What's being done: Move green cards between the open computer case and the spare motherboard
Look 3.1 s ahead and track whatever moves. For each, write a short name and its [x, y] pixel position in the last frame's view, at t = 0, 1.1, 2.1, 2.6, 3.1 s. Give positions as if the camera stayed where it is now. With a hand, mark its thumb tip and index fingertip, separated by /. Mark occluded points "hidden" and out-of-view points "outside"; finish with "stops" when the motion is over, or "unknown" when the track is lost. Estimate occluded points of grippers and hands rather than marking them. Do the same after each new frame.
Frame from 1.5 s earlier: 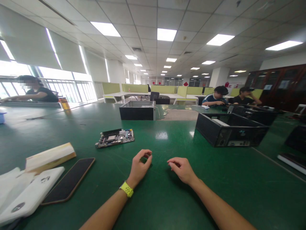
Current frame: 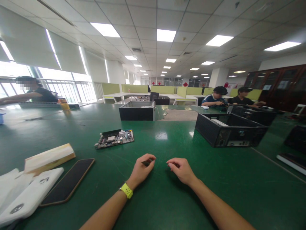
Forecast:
right hand: [170, 164]/[167, 165] [170, 165]/[167, 165] [178, 148]/[176, 147] [206, 123]/[212, 120] [214, 127]/[222, 125]

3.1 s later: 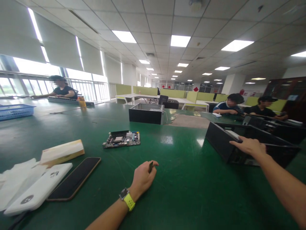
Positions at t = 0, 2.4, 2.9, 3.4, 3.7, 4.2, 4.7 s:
green memory card: [151, 167] hidden hidden hidden [137, 126] [130, 136] [146, 146]
open black computer case with blue fan: [250, 143] [190, 178] [190, 178] [190, 178] [197, 175] [196, 164] [231, 142]
spare motherboard: [122, 139] [122, 139] [122, 139] [122, 139] [122, 139] [123, 139] [143, 150]
right hand: [230, 140]/[239, 139] [183, 152]/[193, 161] [183, 155]/[193, 162] [188, 144]/[193, 149] [146, 212]/[144, 188] [158, 187]/[149, 180] [208, 151]/[199, 145]

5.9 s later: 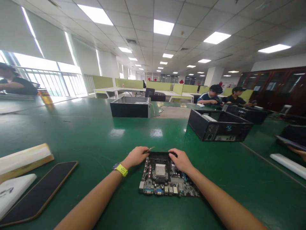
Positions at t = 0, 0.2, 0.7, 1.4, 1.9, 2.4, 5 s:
green memory card: [150, 149] [151, 150] [141, 151] [183, 183] [127, 142] hidden hidden
open black computer case with blue fan: [219, 125] [219, 125] [219, 125] [219, 125] [219, 125] [213, 127] [167, 161]
spare motherboard: [167, 176] [167, 176] [167, 175] [165, 169] [116, 140] [94, 138] [96, 140]
left hand: [150, 153]/[149, 156] [150, 154]/[151, 153] [138, 154]/[140, 151] [180, 185]/[177, 177] [127, 144]/[126, 144] [111, 138]/[112, 135] [157, 147]/[157, 149]
right hand: [171, 155]/[168, 153] [171, 154]/[168, 152] [169, 154]/[169, 150] [175, 143]/[176, 139] [204, 120]/[213, 121] [197, 125]/[205, 124] [171, 145]/[175, 146]

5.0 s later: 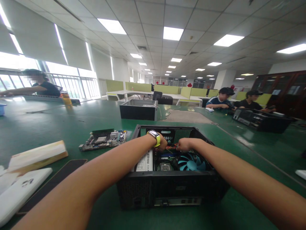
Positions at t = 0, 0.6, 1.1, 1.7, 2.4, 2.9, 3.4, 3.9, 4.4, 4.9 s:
green memory card: hidden [171, 145] [122, 124] hidden hidden hidden hidden [165, 153] [158, 150] [158, 149]
open black computer case with blue fan: [172, 167] [172, 167] [177, 164] [173, 165] [191, 143] [215, 132] [222, 129] stops
spare motherboard: [105, 140] [105, 140] [105, 140] [104, 139] [113, 138] [146, 147] [178, 173] [176, 173] stops
left hand: [163, 151]/[162, 153] [163, 147]/[164, 150] [122, 128]/[121, 129] [116, 140]/[112, 142] [121, 141]/[119, 143] [149, 156]/[149, 156] [188, 191]/[188, 180] [163, 158]/[161, 158] [157, 153]/[157, 154] [158, 154]/[158, 154]
right hand: [177, 150]/[181, 152] [178, 151]/[182, 151] [126, 189]/[128, 168] [128, 208]/[114, 204] [155, 161]/[149, 155] [193, 146]/[186, 142] [216, 150]/[210, 143] [177, 151]/[176, 154] [177, 153]/[175, 156] [177, 154]/[175, 157]

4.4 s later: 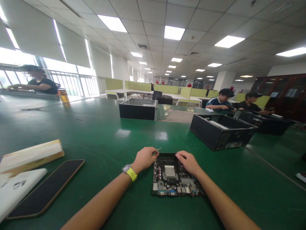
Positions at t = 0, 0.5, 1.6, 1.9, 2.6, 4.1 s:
green memory card: [158, 151] [158, 151] [162, 154] [194, 194] [177, 171] [174, 123]
open black computer case with blue fan: [222, 132] [222, 132] [222, 132] [222, 132] hidden [190, 168]
spare motherboard: [176, 176] [176, 177] [176, 177] [179, 175] [164, 160] [114, 132]
left hand: [157, 154]/[157, 156] [158, 155]/[158, 155] [163, 158]/[162, 158] [195, 203]/[189, 187] [174, 173]/[170, 168] [177, 126]/[171, 126]
right hand: [177, 155]/[175, 157] [177, 156]/[176, 158] [180, 152]/[177, 158] [186, 144]/[185, 145] unknown

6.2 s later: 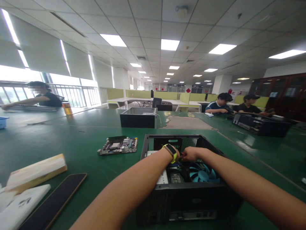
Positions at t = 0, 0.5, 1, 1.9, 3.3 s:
green memory card: hidden hidden hidden [131, 160] [199, 199]
open black computer case with blue fan: [186, 179] [186, 179] [190, 176] [209, 148] [229, 138]
spare motherboard: [119, 146] [119, 146] [117, 145] [112, 152] [176, 184]
right hand: [183, 161]/[186, 162] [178, 150]/[178, 150] [125, 219]/[121, 208] [173, 152]/[170, 148] [182, 166]/[182, 159]

